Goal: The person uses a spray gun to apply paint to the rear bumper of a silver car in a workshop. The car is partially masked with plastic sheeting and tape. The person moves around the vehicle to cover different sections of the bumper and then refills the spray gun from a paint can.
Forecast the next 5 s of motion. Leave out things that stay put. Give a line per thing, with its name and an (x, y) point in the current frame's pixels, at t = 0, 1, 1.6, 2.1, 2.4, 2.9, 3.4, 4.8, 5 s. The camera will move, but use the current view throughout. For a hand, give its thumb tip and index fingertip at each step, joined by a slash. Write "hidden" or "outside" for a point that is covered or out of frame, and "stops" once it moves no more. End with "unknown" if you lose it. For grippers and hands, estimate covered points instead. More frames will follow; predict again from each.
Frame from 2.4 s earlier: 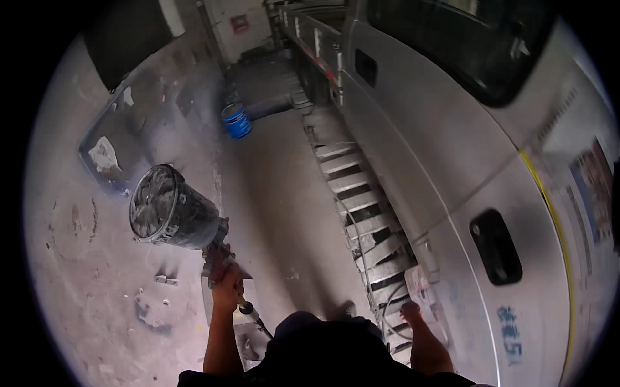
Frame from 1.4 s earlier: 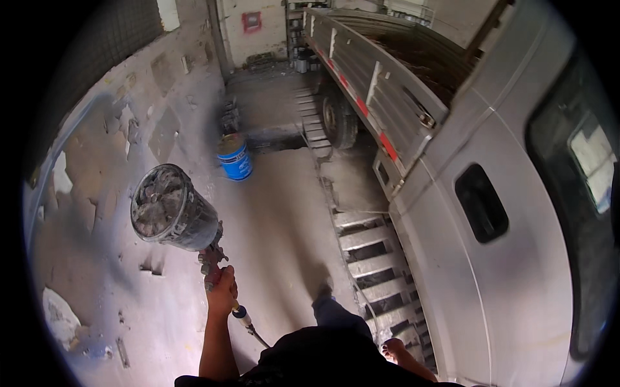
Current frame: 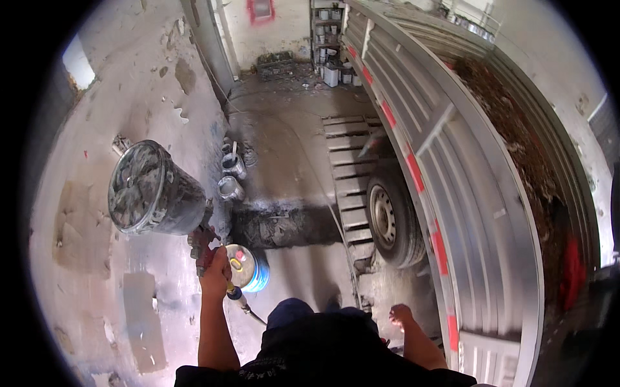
paint spray gun with cup: (189, 215) (234, 75) (244, 49) (264, 56) (277, 51) (290, 51) (298, 48) (304, 38) (302, 40)
round gray cup lid: (139, 186) (217, 61) (233, 38) (261, 44) (283, 44) (296, 35) (301, 34) (304, 23) (304, 23)
left hand: (225, 251)/(218, 235) (250, 93)/(248, 96) (254, 58)/(253, 60) (267, 62)/(264, 63) (279, 52)/(277, 52) (288, 56)/(286, 50) (292, 51)/(293, 47) (305, 40)/(309, 35) (305, 40)/(308, 38)
right hand: (399, 309)/(401, 309) (356, 206)/(357, 208) (314, 89)/(317, 91) (302, 44)/(305, 43) (291, 21)/(297, 17) (290, 24)/(300, 19) (294, 25)/(300, 21) (301, 26)/(302, 22) (300, 25)/(306, 21)

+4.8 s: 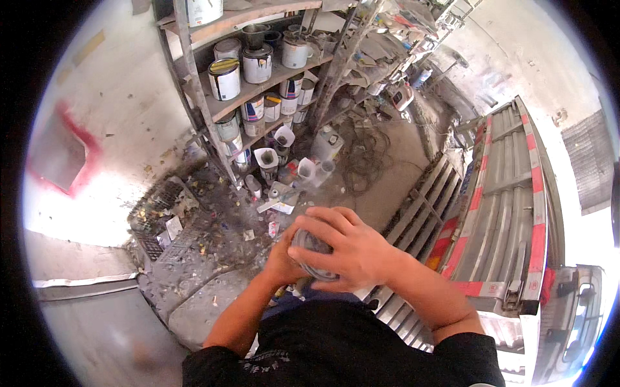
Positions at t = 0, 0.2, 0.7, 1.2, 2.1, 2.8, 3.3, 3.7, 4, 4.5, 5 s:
paint spray gun with cup: (306, 259) (296, 258) (293, 261) (290, 250) (260, 217) (291, 167) (312, 166) (313, 172) (313, 173) (315, 171) (314, 167)
round gray cup lid: (317, 252) (309, 243) (305, 249) (328, 251) (352, 252) (354, 235) (329, 248) (325, 252) (327, 249) (327, 247) (322, 250)
left hand: (319, 266)/(305, 223) (311, 256)/(295, 221) (314, 270)/(296, 223) (304, 274)/(293, 222) (277, 236)/(257, 211) (304, 182)/(286, 167) (318, 178)/(303, 160) (317, 182)/(304, 164) (316, 182)/(305, 165) (316, 179)/(307, 161) (316, 177)/(308, 158)
right hand: (318, 282)/(295, 242) (302, 270)/(301, 216) (312, 279)/(288, 246) (338, 290)/(311, 252) (367, 243)/(353, 241) (362, 229)/(352, 229) (338, 246)/(329, 244) (333, 251)/(325, 248) (335, 249)/(327, 245) (336, 248)/(327, 244) (332, 251)/(323, 246)

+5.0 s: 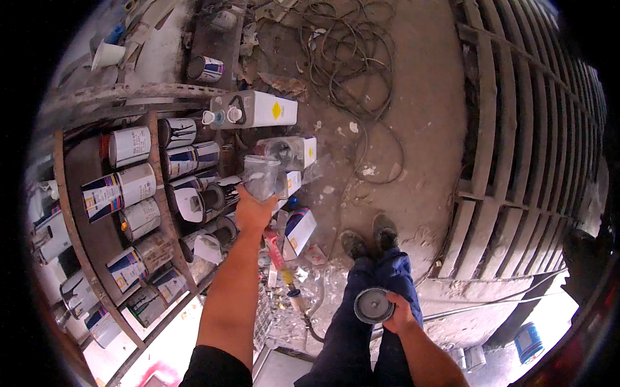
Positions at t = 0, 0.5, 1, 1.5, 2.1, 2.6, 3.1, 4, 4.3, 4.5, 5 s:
paint spray gun with cup: (260, 184) (262, 180) (264, 180) (266, 179) (265, 180) (260, 181) (250, 187) (274, 361) (309, 382) outside outside
round gray cup lid: (373, 306) (373, 306) (375, 305) (375, 305) (375, 304) (375, 304) (376, 305) (353, 372) outside outside outside
right hand: (389, 295)/(374, 292) (388, 295)/(371, 293) (391, 295)/(375, 292) (390, 294)/(374, 292) (390, 293)/(374, 290) (390, 292)/(373, 290) (389, 292)/(374, 291) (373, 367)/(355, 357) outside outside outside

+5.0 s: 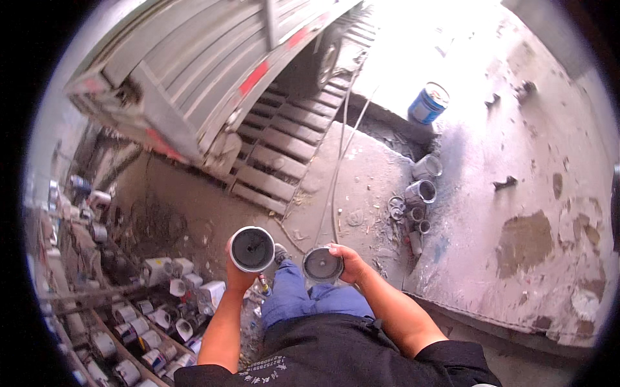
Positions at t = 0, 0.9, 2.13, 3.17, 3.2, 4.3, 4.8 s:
paint spray gun with cup: (252, 251) (409, 103) (405, 61) (384, 108) (383, 109) (380, 115) (379, 116)
round gray cup lid: (323, 264) (392, 149) (450, 118) (404, 121) (402, 122) (402, 133) (401, 133)
left hand: (264, 265)/(241, 240) (411, 119)/(408, 95) (407, 74)/(402, 77) (376, 113)/(375, 114) (375, 114)/(373, 115) (375, 119)/(370, 116) (374, 120)/(369, 117)
right hand: (332, 251)/(317, 250) (402, 138)/(384, 137) (457, 116)/(444, 113) (410, 123)/(402, 120) (408, 125)/(400, 122) (407, 137)/(404, 137) (407, 137)/(403, 136)

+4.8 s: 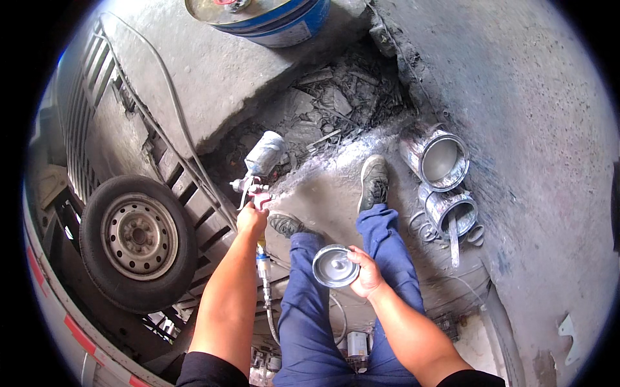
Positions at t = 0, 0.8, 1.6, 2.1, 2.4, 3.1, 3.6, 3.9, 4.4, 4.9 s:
paint spray gun with cup: (256, 172) (259, 168) (249, 167) (254, 199) (233, 200) (224, 221) (244, 219) (250, 214) (253, 215) (270, 213)
round gray cup lid: (336, 266) (330, 269) (334, 258) (301, 228) (271, 234) (265, 217) (278, 220) (282, 217) (284, 219) (297, 226)
paint brush: outside outside outside outside outside outside outside outside outside (210, 1)
left hand: (266, 211)/(257, 210) (269, 215)/(266, 211) (265, 206)/(264, 205) (272, 241)/(274, 242) (253, 246)/(252, 248) (253, 236)/(258, 242) (268, 237)/(271, 243) (273, 234)/(273, 236) (275, 237)/(275, 237) (281, 235)/(279, 233)
right hand: (350, 253)/(344, 251) (344, 255)/(338, 252) (350, 245)/(339, 241) (319, 210)/(299, 208) (287, 214)/(269, 213) outside outside outside outside outside

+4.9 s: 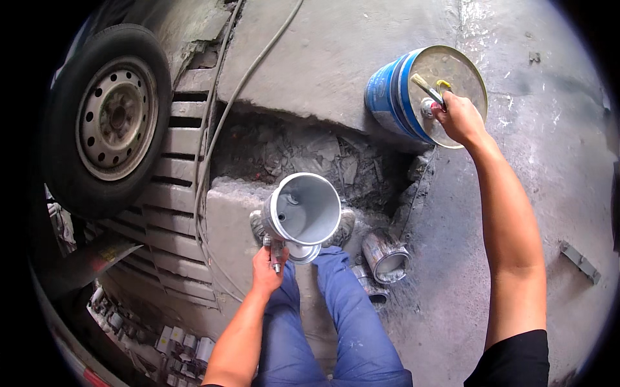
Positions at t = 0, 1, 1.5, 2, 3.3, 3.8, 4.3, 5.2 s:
paint spray gun with cup: (286, 227) (288, 222) (290, 230) (292, 229) (296, 222) (294, 207) (290, 206) (296, 219)
round gray cup lid: (303, 253) (301, 248) (301, 253) (302, 253) (307, 246) (299, 235) (290, 241) (295, 254)
blue metal drum: (422, 97) (422, 97) (422, 97) (422, 97) (425, 96) (419, 111) (368, 134) (363, 151)
paint brush: (432, 93) (450, 93) (442, 103) (457, 85) (453, 92) (420, 110) (346, 171) (317, 207)
small red cap: (436, 108) (436, 108) (436, 110) (451, 102) hidden hidden hidden hidden
left hand: (285, 250)/(281, 247) (284, 246)/(280, 242) (285, 248)/(280, 247) (287, 249)/(282, 249) (292, 247)/(287, 243) (283, 236)/(283, 233) (280, 236)/(279, 234) (283, 248)/(283, 246)
right hand: (433, 107)/(446, 108) (435, 106)/(440, 114) (441, 110)/(450, 105) (452, 99)/(456, 102) (441, 103)/(442, 104) (412, 125)/(419, 130) (343, 186)/(347, 182) (322, 214)/(323, 205)

